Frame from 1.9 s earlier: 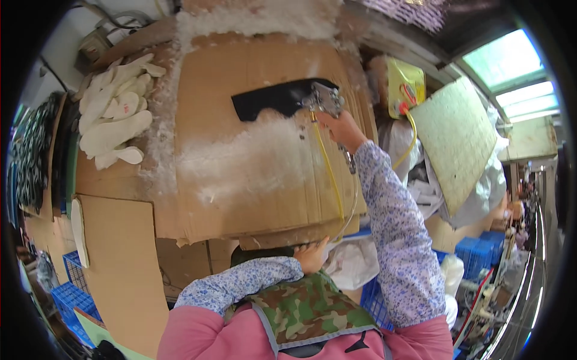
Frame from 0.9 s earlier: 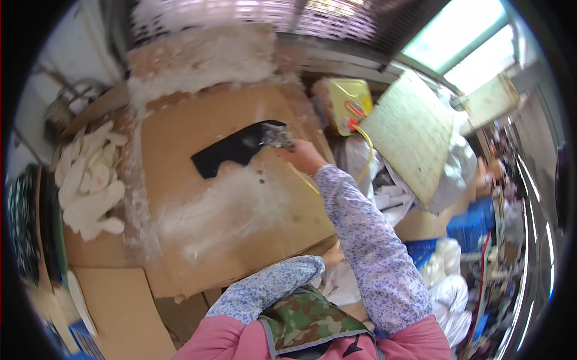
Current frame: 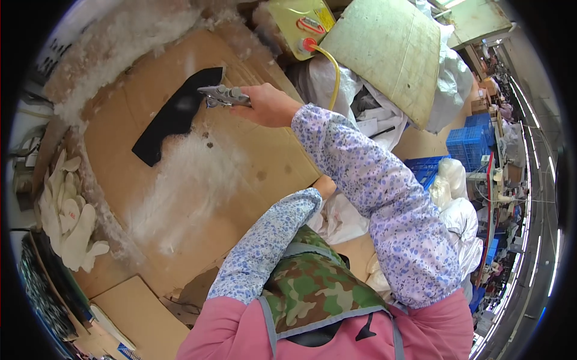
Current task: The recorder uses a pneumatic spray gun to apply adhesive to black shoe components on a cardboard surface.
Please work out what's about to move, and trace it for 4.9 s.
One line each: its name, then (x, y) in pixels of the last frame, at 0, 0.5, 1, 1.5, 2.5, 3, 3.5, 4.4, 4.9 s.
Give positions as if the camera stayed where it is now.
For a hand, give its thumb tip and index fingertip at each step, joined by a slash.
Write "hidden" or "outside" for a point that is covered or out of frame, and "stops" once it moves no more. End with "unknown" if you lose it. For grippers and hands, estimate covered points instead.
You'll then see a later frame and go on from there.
metal pneumatic spray gun with yellow hose: (225, 96) (214, 86) (195, 91) (174, 113) (183, 107) (183, 106) (182, 107) (203, 85) (218, 79)
left hand: (342, 180)/(341, 166) (340, 197)/(341, 180) (219, 208)/(223, 196) (157, 151)/(157, 131) stops
right hand: (239, 110)/(241, 101) (219, 102)/(226, 94) (198, 108)/(206, 99) (177, 127)/(186, 119) (184, 121)/(195, 114) (184, 121)/(194, 113) (185, 123)/(194, 113) (202, 102)/(215, 102) (216, 94)/(232, 96)

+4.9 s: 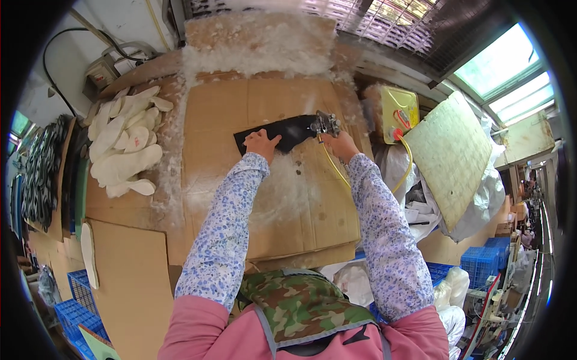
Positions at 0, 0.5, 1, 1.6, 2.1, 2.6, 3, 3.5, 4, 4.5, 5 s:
metal pneumatic spray gun with yellow hose: (326, 125) (311, 129) (302, 131) stops
right hand: (321, 136)/(328, 143) (307, 142)/(314, 145) (300, 143)/(305, 144) stops

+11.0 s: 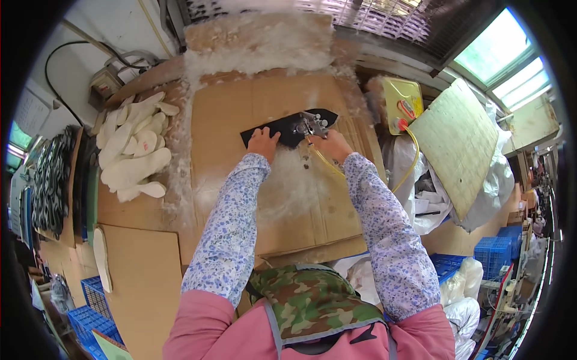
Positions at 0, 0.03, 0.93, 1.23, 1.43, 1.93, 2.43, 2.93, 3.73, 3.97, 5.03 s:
metal pneumatic spray gun with yellow hose: (314, 126) (314, 126) (316, 125) (319, 125) (321, 124) (329, 125) stops
right hand: (309, 139)/(317, 144) (309, 139)/(318, 144) (312, 138)/(321, 144) (314, 140)/(323, 144) (316, 140)/(325, 144) (325, 138)/(334, 146) stops

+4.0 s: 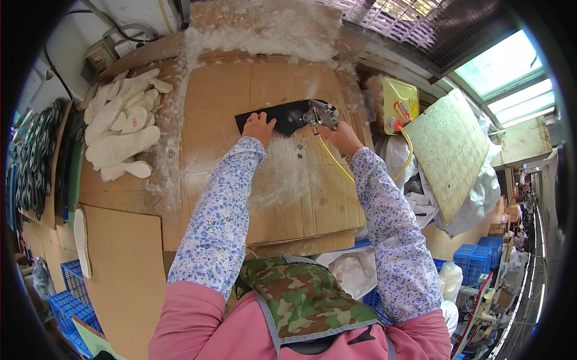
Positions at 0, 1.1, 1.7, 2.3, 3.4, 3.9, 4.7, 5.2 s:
right hand: (318, 130)/(325, 137) (319, 128)/(327, 136) (321, 128)/(328, 138) (324, 126)/(332, 135) (324, 126)/(331, 135) (324, 126)/(331, 135) (323, 126)/(329, 135) (309, 124)/(314, 127)

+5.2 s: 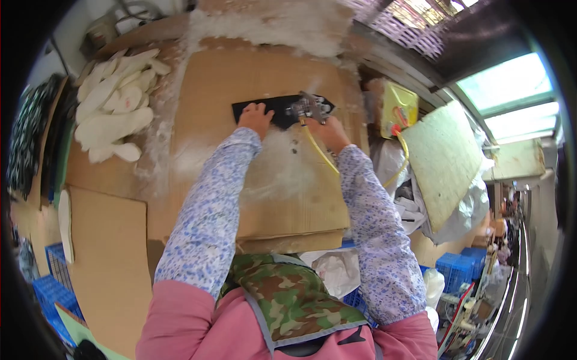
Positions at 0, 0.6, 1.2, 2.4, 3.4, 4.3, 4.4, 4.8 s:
right hand: (307, 121)/(311, 124) (309, 123)/(313, 127) (308, 124)/(313, 129) (311, 126)/(317, 134) stops

